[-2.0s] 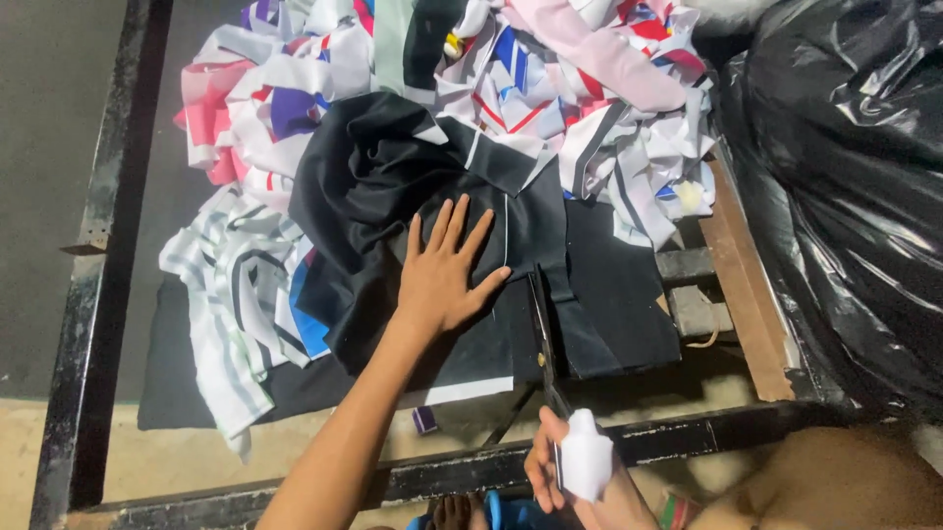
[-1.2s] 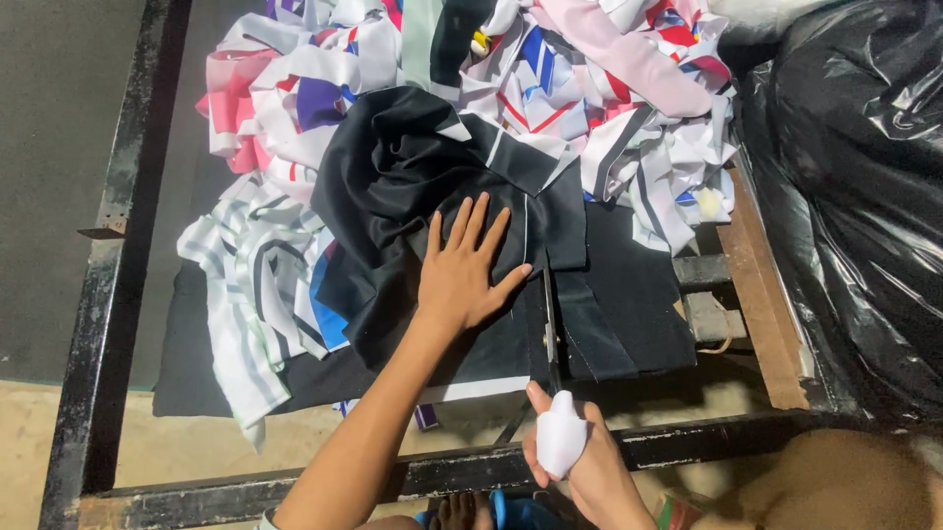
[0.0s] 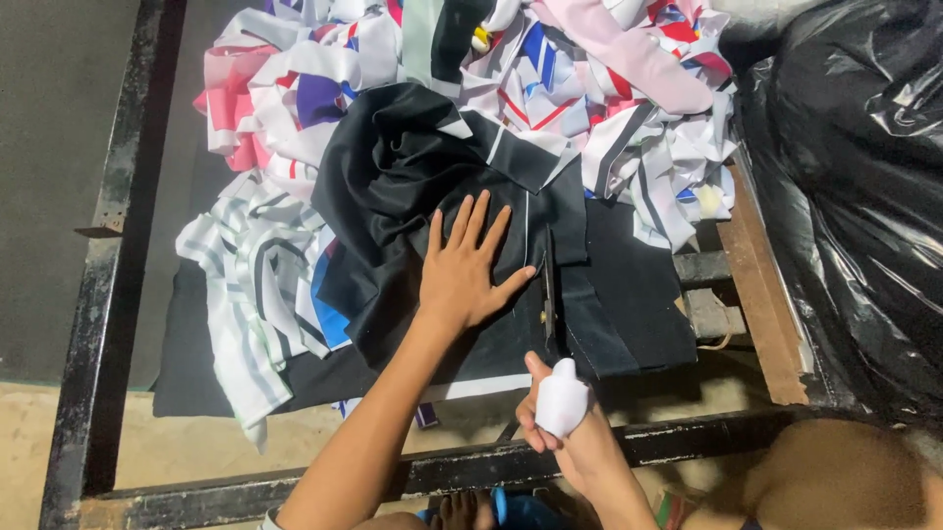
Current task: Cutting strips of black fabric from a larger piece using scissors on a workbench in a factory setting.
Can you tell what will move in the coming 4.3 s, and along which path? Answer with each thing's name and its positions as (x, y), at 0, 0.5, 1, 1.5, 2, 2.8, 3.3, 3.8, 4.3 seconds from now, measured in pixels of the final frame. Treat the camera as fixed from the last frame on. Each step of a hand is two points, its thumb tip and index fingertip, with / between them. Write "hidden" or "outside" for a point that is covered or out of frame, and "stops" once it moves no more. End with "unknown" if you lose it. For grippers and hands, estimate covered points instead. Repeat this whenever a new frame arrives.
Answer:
large scissors with white-wrapped handle: (550, 315) (548, 306) (548, 298) (546, 288) (548, 274) (594, 358) (660, 286) (730, 284) (697, 295)
large black fabric piece with white edging: (439, 230) (439, 230) (439, 230) (439, 230) (439, 230) (427, 230) (423, 232) (434, 247) (448, 247)
black fabric strip: hidden hidden hidden hidden hidden (571, 268) (569, 286) (595, 297) (610, 311)
left hand: (532, 268)/(507, 205) (532, 269)/(506, 205) (533, 271)/(507, 205) (533, 272)/(507, 206) (533, 274)/(506, 206) (515, 260)/(483, 198) (512, 245)/(481, 233) (556, 280)/(538, 239) (566, 228)/(550, 164)
right hand: (538, 370)/(533, 368) (527, 360)/(506, 357) (527, 344)/(517, 364) (521, 334)/(521, 386) (525, 318)/(524, 350) (588, 431)/(592, 476) (607, 319)/(596, 322) (647, 323)/(636, 348) (638, 313)/(604, 338)

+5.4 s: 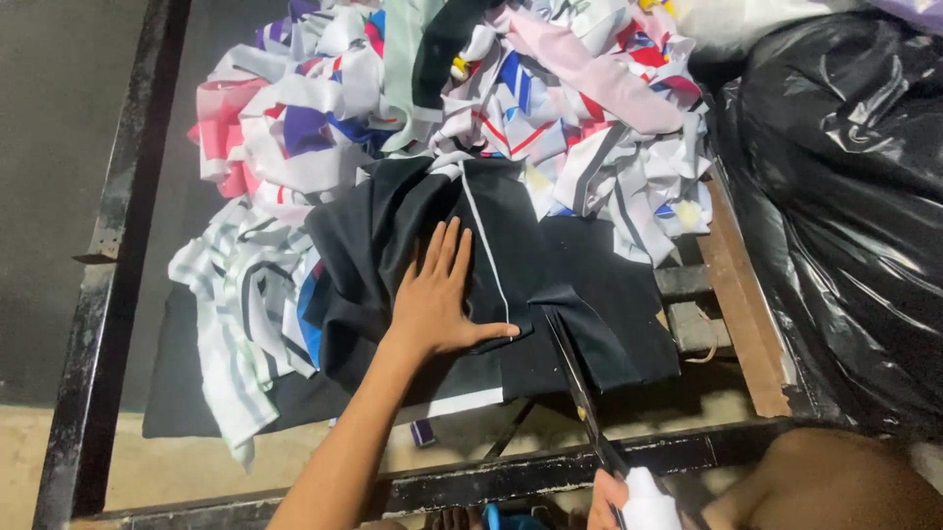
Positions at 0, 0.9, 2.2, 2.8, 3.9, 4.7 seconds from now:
large scissors with white-wrapped handle: (585, 411) (546, 365) (537, 333) (533, 314) (514, 267) (602, 382)
large black fabric piece with white edging: (420, 272) (414, 278) (414, 278) (414, 278) (414, 278) (407, 290)
left hand: (518, 333)/(466, 228) (516, 335)/(461, 230) (517, 340)/(461, 230) (515, 342)/(460, 232) (513, 352)/(464, 238) (497, 309)/(463, 229)
right hand: (649, 483)/(639, 511) (547, 421)/(552, 451) (537, 393)/(531, 425) (535, 367)/(555, 417) (516, 315)/(500, 334) (646, 433)/(620, 449)

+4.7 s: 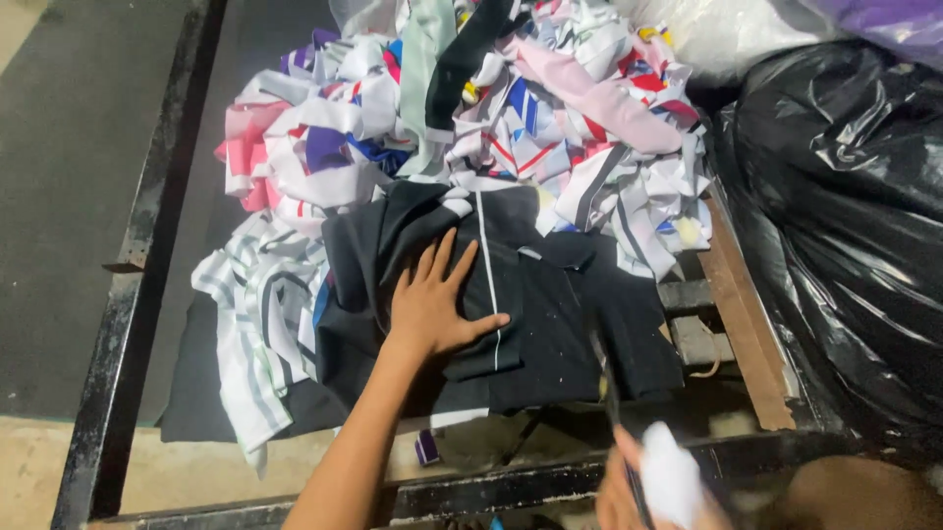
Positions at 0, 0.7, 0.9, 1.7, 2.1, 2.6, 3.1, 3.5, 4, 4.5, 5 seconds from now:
large scissors with white-wrapped handle: (607, 387) (679, 288) (725, 341) (559, 356) (547, 324) (542, 318) (536, 301) (537, 296) (540, 305) (545, 322) (537, 313)
black fabric strip with white tip: (557, 258) (590, 306) (605, 347) (617, 353) stops
left hand: (505, 313)/(473, 237) (506, 313)/(493, 254) (512, 316)/(523, 255) (523, 314)/(485, 241) (522, 317)/(478, 241) (522, 316)/(478, 240) (522, 318)/(478, 241) (522, 318)/(478, 241) (525, 337)/(480, 250) (514, 303)/(480, 235) (521, 337)/(482, 246)
right hand: (651, 437)/(626, 453) (622, 338)/(611, 356) (653, 362)/(637, 380) (563, 405)/(566, 458) (548, 373)/(557, 420) (528, 364)/(549, 427) (516, 347)/(541, 409) (522, 342)/(543, 395) (541, 350)/(555, 392) (548, 363)/(558, 411) (537, 357)/(545, 404)

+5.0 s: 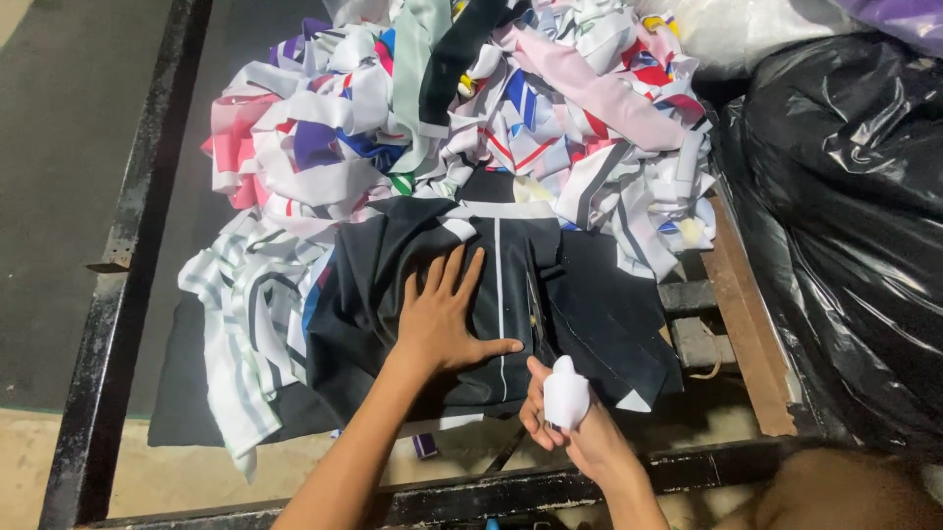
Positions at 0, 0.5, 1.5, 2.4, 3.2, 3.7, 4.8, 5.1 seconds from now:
large scissors with white-wrapped handle: (536, 319) (531, 312) (525, 294) (525, 260) (626, 289) hidden (553, 222) (571, 217)
large black fabric piece with white edging: (415, 308) (414, 311) (414, 311) (414, 311) (414, 309) (405, 311) (438, 285) (440, 291)
narrow black fabric strip: hidden (547, 277) (547, 277) (547, 277) (548, 290) outside hidden hidden
left hand: (520, 343)/(480, 249) (519, 346)/(479, 251) (515, 357)/(478, 261) (517, 375)/(480, 267) (509, 294)/(493, 246) (511, 306)/(490, 265) (515, 294)/(509, 241) (524, 251)/(522, 202)
right hand: (536, 365)/(543, 414) (525, 362)/(525, 406) (509, 332)/(508, 361) (512, 320)/(516, 341) (593, 345)/(601, 370) outside (547, 292)/(561, 297) (554, 284)/(561, 285)

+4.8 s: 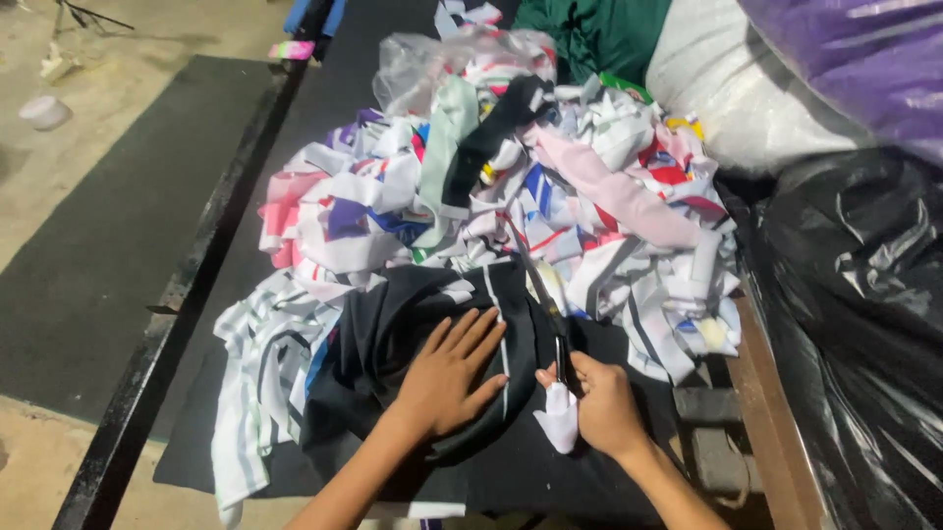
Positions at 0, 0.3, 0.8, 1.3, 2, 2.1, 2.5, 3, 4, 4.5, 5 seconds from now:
large scissors with white-wrapped handle: (553, 309) (571, 306) (566, 301) (574, 299) (574, 299) (576, 298) (547, 318) (532, 335) (595, 288) (610, 279) (638, 289)
large black fabric piece with white edging: (427, 361) (436, 364) (442, 348) (423, 353) (421, 358) (418, 359) (431, 353) (428, 347) (438, 344) (457, 334) (457, 333)
left hand: (506, 379)/(506, 324) (526, 333)/(530, 284) (532, 253)/(510, 228) (518, 317)/(511, 282) (467, 318)/(474, 326) (464, 315)/(471, 308) (456, 338)/(453, 300) (442, 309)/(444, 265) (571, 338)/(551, 280) (559, 296)/(545, 265) (563, 428)/(542, 345)
right hand: (540, 380)/(554, 388) (550, 372)/(558, 375) (547, 375)/(555, 377) (554, 365)/(556, 365) (552, 364)/(558, 365) (552, 366)/(559, 366) (531, 392)/(526, 388) (526, 411)/(523, 410) (563, 353)/(579, 347) (574, 340)/(594, 339) (589, 344)/(604, 345)

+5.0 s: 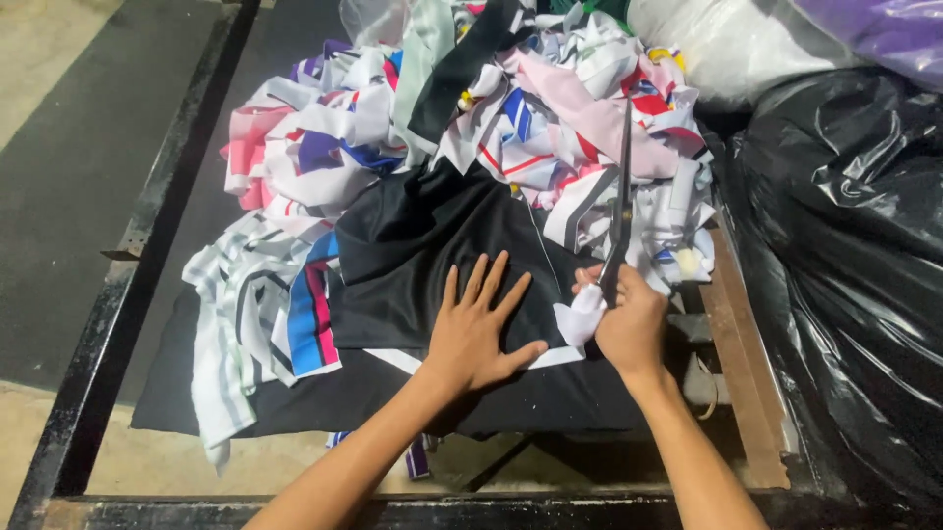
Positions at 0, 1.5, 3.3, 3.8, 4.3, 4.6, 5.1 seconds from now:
large scissors with white-wrapped handle: (622, 215) (577, 241) hidden (583, 426) (572, 414) (567, 414) (563, 414)
left hand: (549, 351)/(527, 276) (519, 327)/(511, 275) (525, 344)/(519, 320) (518, 331)/(517, 329) (516, 328)/(516, 329) (513, 331)/(521, 330) (512, 332)/(523, 327)
right hand: (573, 272)/(588, 273) (558, 305)/(566, 307) unknown

